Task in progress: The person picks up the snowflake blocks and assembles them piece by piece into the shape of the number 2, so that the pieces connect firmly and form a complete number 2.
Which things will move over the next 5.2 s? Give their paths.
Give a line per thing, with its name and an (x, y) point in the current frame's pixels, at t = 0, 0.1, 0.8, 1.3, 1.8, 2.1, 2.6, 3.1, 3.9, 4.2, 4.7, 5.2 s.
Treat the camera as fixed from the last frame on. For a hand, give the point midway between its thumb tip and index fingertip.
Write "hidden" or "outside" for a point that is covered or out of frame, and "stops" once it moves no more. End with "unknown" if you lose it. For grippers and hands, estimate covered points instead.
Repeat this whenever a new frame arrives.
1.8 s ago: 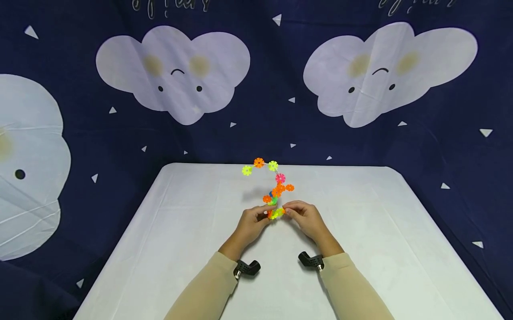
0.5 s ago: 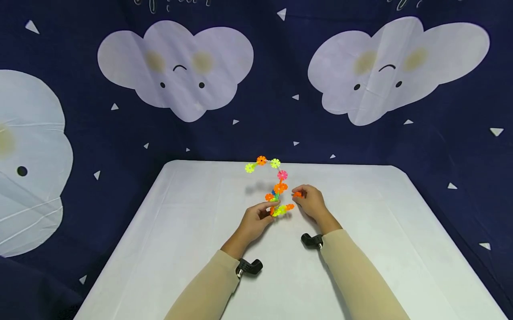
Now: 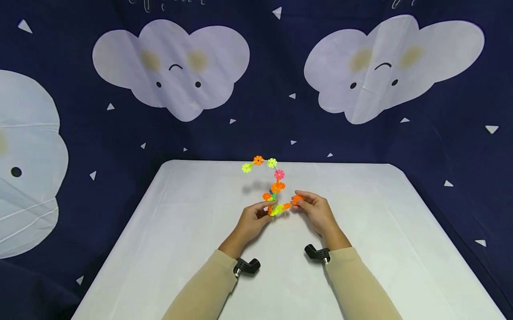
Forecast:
multicolored snowflake block chain: (275, 188) (275, 188) (275, 189) (275, 188) (276, 188) (276, 189) (276, 189) (278, 190) (259, 179) (256, 178) (256, 179) (262, 181)
orange snowflake block: (297, 200) (295, 201) (292, 204) (292, 204) (292, 203) (292, 204) (291, 204) (292, 204) (280, 187) (276, 185) (278, 185) (281, 189)
blue snowflake block: (271, 191) (271, 191) (271, 191) (271, 191) (271, 191) (271, 191) (271, 191) (271, 191) (271, 191) (275, 192) (282, 194) (294, 191)
left hand: (276, 210) (275, 210) (275, 210) (275, 210) (275, 210) (275, 211) (275, 211) (278, 213) (265, 200) (263, 199) (263, 200) (267, 203)
right hand: (297, 197) (296, 197) (294, 199) (295, 200) (295, 200) (295, 200) (295, 201) (295, 200) (290, 196) (276, 196) (281, 195) (298, 190)

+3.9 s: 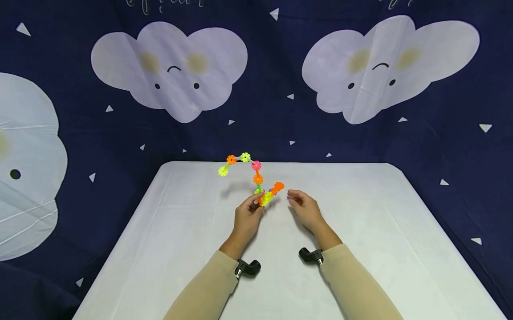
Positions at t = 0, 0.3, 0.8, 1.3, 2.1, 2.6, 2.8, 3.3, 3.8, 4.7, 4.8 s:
multicolored snowflake block chain: (258, 180) (256, 178) (256, 179) (262, 181) (272, 186) (273, 187) (274, 188) (274, 188) (278, 190) (259, 179) (258, 180)
orange snowflake block: (279, 187) (276, 185) (277, 185) (280, 189) (286, 197) (287, 198) (287, 199) (287, 200) (289, 203) (277, 188) (277, 188)
blue snowflake block: (269, 191) (274, 192) (282, 194) (294, 191) (293, 197) (294, 196) (293, 197) (293, 198) (294, 202) (283, 184) (283, 184)
left hand: (265, 200) (262, 200) (262, 200) (267, 203) (270, 208) (270, 209) (270, 209) (272, 210) (274, 212) (264, 201) (264, 202)
right hand: (290, 196) (276, 196) (280, 195) (297, 190) (296, 193) (297, 192) (296, 193) (295, 195) (296, 197) (278, 195) (276, 192)

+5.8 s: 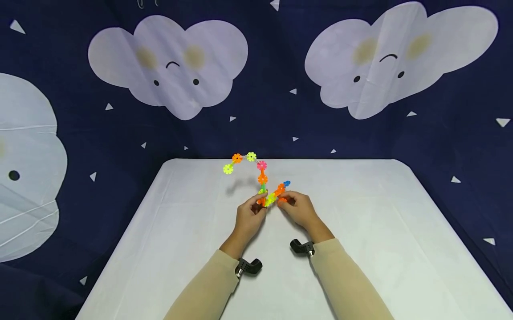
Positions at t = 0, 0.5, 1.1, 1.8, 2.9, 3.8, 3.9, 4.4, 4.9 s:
multicolored snowflake block chain: (263, 180) (264, 180) (271, 183) (274, 186) (252, 175) (265, 180) (268, 182) (272, 182) (273, 183)
orange snowflake block: (281, 188) (282, 189) (288, 194) (289, 197) (273, 178) (284, 189) (287, 191) stops
blue snowflake block: (287, 183) (288, 184) (294, 190) (295, 192) (277, 173) (290, 184) (293, 187) (294, 190) (295, 191)
orange snowflake block: (282, 201) (297, 187) (300, 187) (299, 187) (281, 168) (295, 180) (297, 183) (300, 185) (301, 186)
orange snowflake block: (264, 198) (264, 198) (264, 198) (264, 198) hidden (307, 186) stops
right hand: (280, 200) (299, 186) (303, 183) (301, 185) (260, 207) (308, 182) stops

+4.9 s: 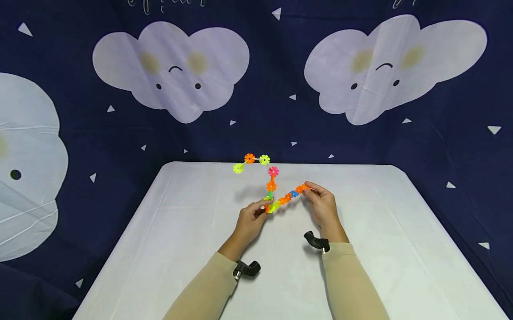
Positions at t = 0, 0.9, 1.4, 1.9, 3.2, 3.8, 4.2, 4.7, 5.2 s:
orange snowflake block: (300, 189) (300, 194) (297, 195) (298, 196) (296, 199) (301, 199) (299, 201) (298, 197) (298, 193)
orange snowflake block: (305, 187) (304, 194) (301, 194) (302, 195) (303, 198) (306, 196) (305, 199) (304, 195) (304, 192)
right hand: (306, 186) (304, 192) (301, 194) (302, 194) (303, 196) (305, 196) (304, 197) (305, 194) (304, 192)

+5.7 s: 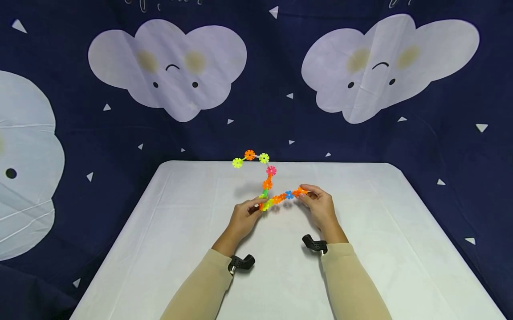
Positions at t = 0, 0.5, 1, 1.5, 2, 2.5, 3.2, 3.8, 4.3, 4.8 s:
orange snowflake block: (302, 191) (304, 190) (302, 191) (304, 189) (303, 189) (303, 190) (300, 198) (299, 203) (299, 200) (301, 191)
right hand: (301, 191) (302, 189) (301, 192) (304, 189) (306, 188) (305, 189) (302, 198) (300, 202) (300, 200) (302, 191)

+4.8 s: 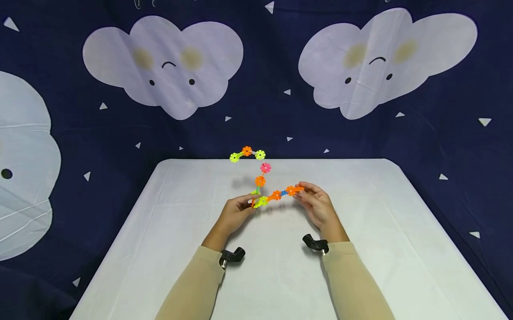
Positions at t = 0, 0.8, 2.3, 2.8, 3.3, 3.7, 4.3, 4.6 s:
multicolored snowflake block chain: (261, 181) (255, 178) (256, 179) (257, 180) (262, 185) (265, 189) (264, 186) (268, 195)
orange snowflake block: (277, 195) (274, 192) (275, 193) (276, 193) (277, 201) (277, 203) (276, 206) (276, 212)
blue snowflake block: (284, 193) (281, 189) (281, 190) (283, 192) (284, 199) (284, 202) (283, 205) (283, 211)
orange snowflake block: (291, 190) (289, 188) (289, 187) (290, 189) (291, 197) (291, 202) (290, 204) (289, 210)
orange snowflake block: (299, 188) (300, 187) (297, 188) (298, 189) (298, 197) (298, 201) (298, 204) (296, 210)
right hand: (300, 188) (302, 186) (297, 190) (300, 189) (298, 197) (297, 202) (296, 203) (296, 208)

